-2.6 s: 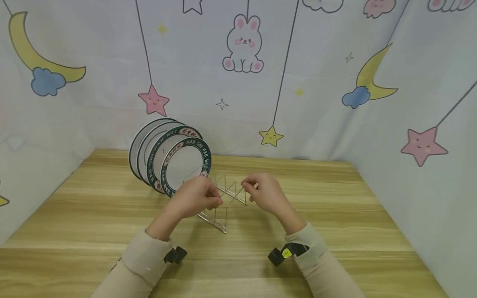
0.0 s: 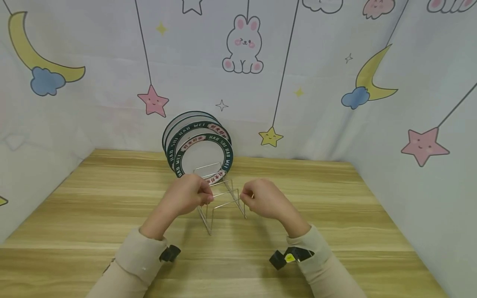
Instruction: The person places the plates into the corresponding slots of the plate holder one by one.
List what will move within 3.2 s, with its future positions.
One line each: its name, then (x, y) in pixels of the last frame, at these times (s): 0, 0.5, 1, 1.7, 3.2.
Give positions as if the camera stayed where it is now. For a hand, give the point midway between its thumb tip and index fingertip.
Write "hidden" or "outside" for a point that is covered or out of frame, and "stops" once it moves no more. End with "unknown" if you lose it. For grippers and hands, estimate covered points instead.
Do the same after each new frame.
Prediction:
wire plate rack with green-rimmed plates: (205, 170) (214, 170) (222, 171) (233, 175) (236, 176)
left hand: (208, 199) (208, 198) (209, 198) (211, 201) (217, 204)
right hand: (237, 198) (239, 203) (239, 209) (242, 216) (247, 208)

